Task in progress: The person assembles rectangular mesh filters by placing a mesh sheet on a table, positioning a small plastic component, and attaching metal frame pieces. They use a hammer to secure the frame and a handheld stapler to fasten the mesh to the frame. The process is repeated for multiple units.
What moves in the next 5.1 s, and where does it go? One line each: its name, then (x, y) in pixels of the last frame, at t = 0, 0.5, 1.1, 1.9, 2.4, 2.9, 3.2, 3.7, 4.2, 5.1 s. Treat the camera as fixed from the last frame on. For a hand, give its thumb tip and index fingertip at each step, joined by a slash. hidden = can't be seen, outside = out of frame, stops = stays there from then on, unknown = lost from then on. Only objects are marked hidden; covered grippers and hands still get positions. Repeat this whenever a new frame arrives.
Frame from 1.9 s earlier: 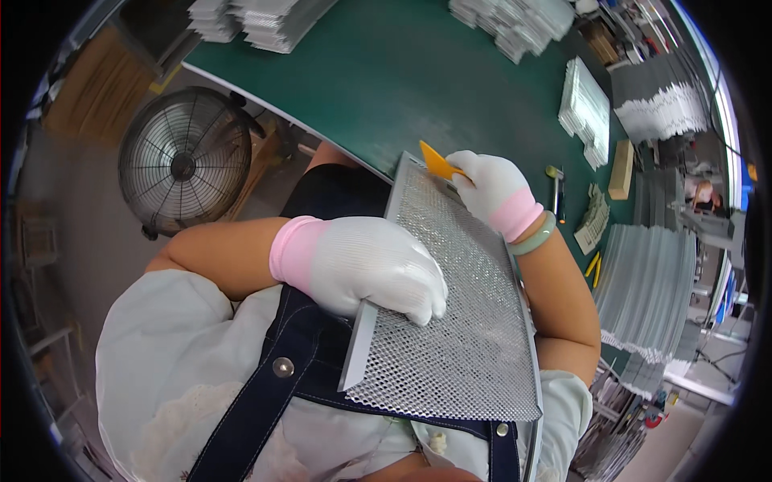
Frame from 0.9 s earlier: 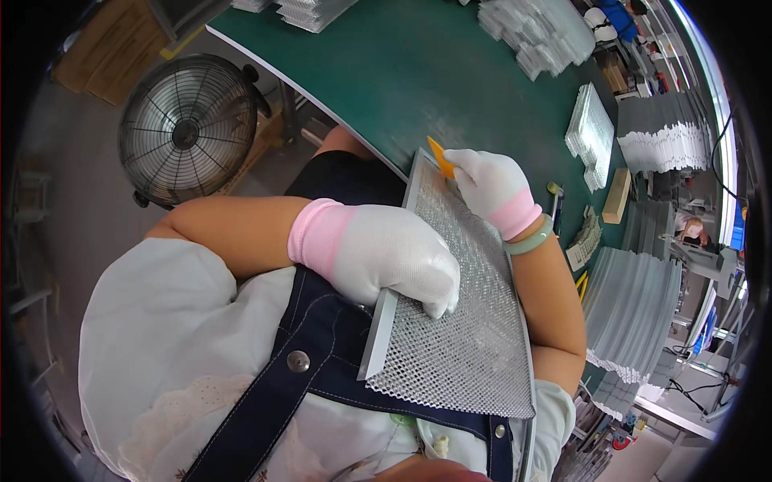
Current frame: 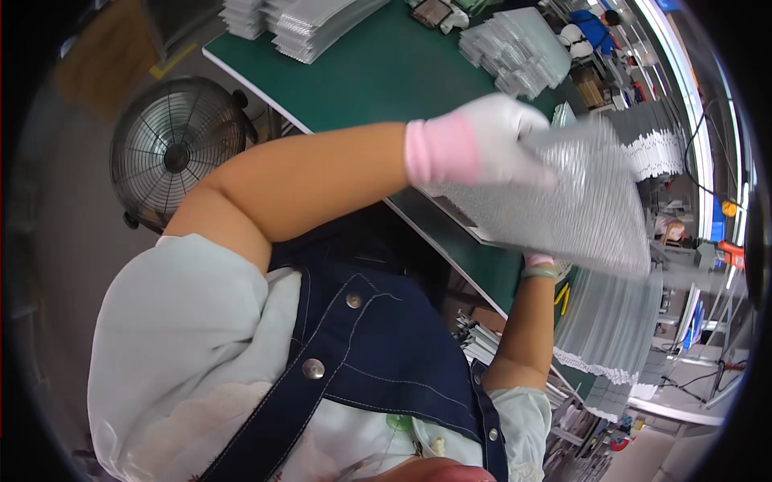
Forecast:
framed metal mesh filter: (555, 199) (540, 166) (547, 161) (549, 188) (492, 216) (496, 219) (494, 219) (488, 219) (496, 220) (535, 157)
yellow plastic scraper: (481, 211) (510, 226) stops
left hand: (549, 184)/(533, 167) (554, 144)/(543, 122) (538, 132)/(543, 112) (564, 145)/(556, 139) (537, 156)/(545, 114) (538, 169)/(544, 143) (533, 173)/(548, 151) (529, 166)/(529, 142) (516, 179)/(534, 140) (527, 253)/(540, 223)
right hand: (566, 217)/(554, 199) (616, 201)/(620, 184) (608, 195)/(644, 163) (628, 209)/(637, 183) (557, 222)/(563, 203) (553, 226)/(561, 208) (555, 233)/(565, 214) (554, 228)/(565, 209) (552, 226)/(565, 200) (504, 246)/(518, 232)

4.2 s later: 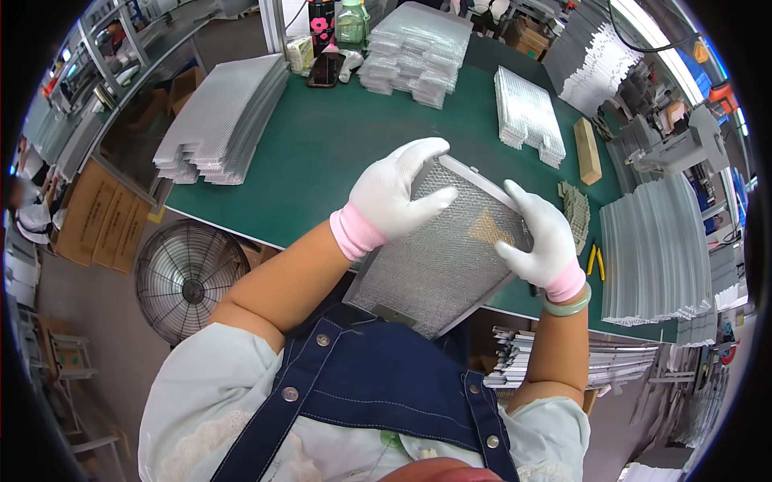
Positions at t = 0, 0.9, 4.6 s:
framed metal mesh filter: (440, 247) (451, 160) (452, 173)
power screwdriver with gray screw feeder: (690, 145) (690, 145) (654, 182)
left hand: (443, 194)/(440, 144) (499, 261)/(494, 225) (532, 258)/(514, 234)
right hand: (511, 219)/(507, 185) (493, 256)/(504, 234) (732, 141)/(710, 116)

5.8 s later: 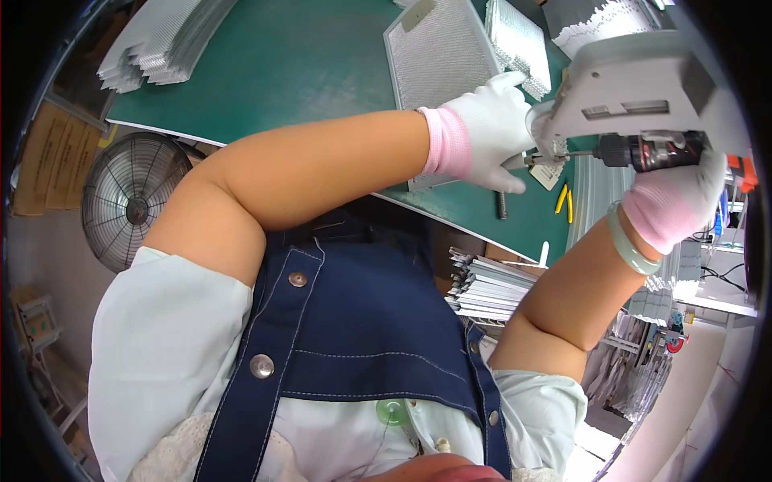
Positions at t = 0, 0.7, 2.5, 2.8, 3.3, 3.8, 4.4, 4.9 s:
framed metal mesh filter: (444, 75) (367, 146) (476, 223) (477, 223) (467, 218) (475, 218) stops
power screwdriver with gray screw feeder: (645, 106) (637, 162) (640, 159) (616, 140) (601, 102) (605, 103) (650, 130) (645, 139)
left hand: (519, 170)/(524, 148) (378, 45)/(364, 32) (453, 197)/(438, 180) (458, 196)/(444, 178) (457, 186)/(441, 168) (462, 195)/(461, 178) (459, 189)/(468, 173) (467, 188)/(457, 174)
right hand: (714, 131)/(700, 117) (713, 183)/(704, 170) unknown

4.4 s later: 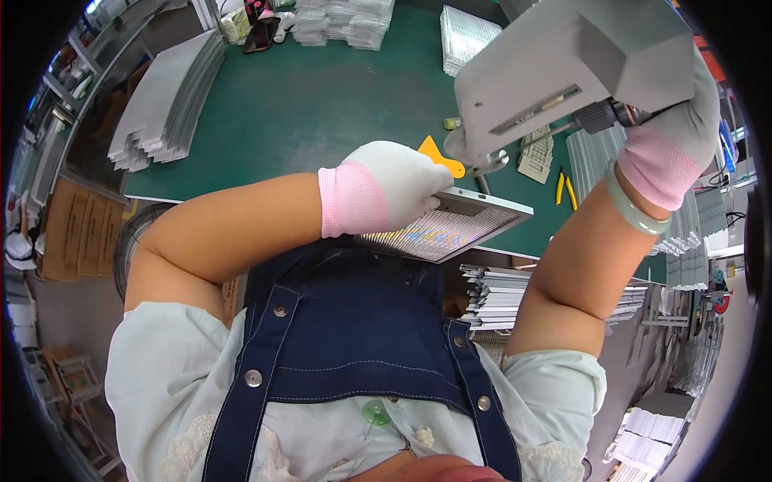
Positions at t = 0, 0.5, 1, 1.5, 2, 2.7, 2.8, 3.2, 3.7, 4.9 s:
framed metal mesh filter: (446, 223) (445, 224) (444, 230) (440, 228) (441, 226) (442, 224) (443, 226) (442, 226) (452, 223) (453, 238)
power screwdriver with gray screw feeder: (573, 72) (570, 85) (518, 64) (505, 67) (535, 66) (515, 67) (509, 71) (500, 65) (598, 64) (546, 101)
left hand: (423, 205)/(431, 189) (430, 202)/(421, 192) (437, 209)/(425, 196) (439, 203)/(456, 181) (435, 208)/(457, 185) (440, 200)/(467, 178) (443, 200)/(470, 177) (438, 203)/(457, 180) (441, 206)/(438, 190) (407, 233)/(401, 220)

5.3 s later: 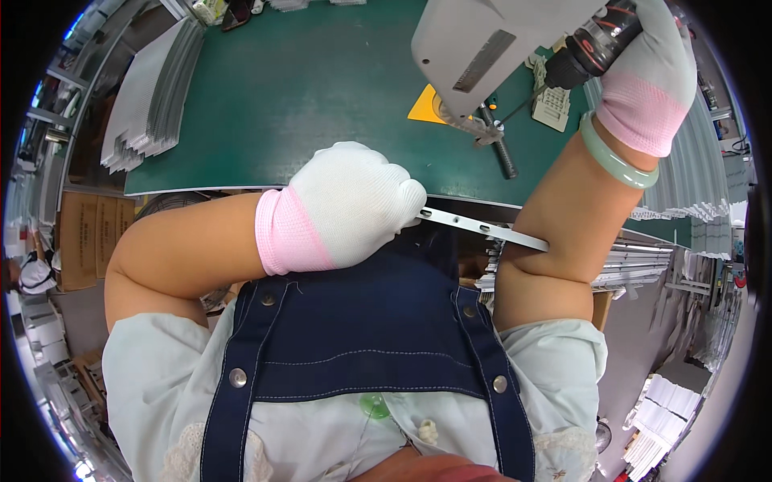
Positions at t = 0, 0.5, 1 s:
framed metal mesh filter: (452, 221) (458, 205) (456, 183)
power screwdriver with gray screw feeder: (513, 39) (554, 24) (589, 20)
left hand: (389, 220)/(391, 210) (389, 200)/(388, 186) (410, 166)/(397, 153)

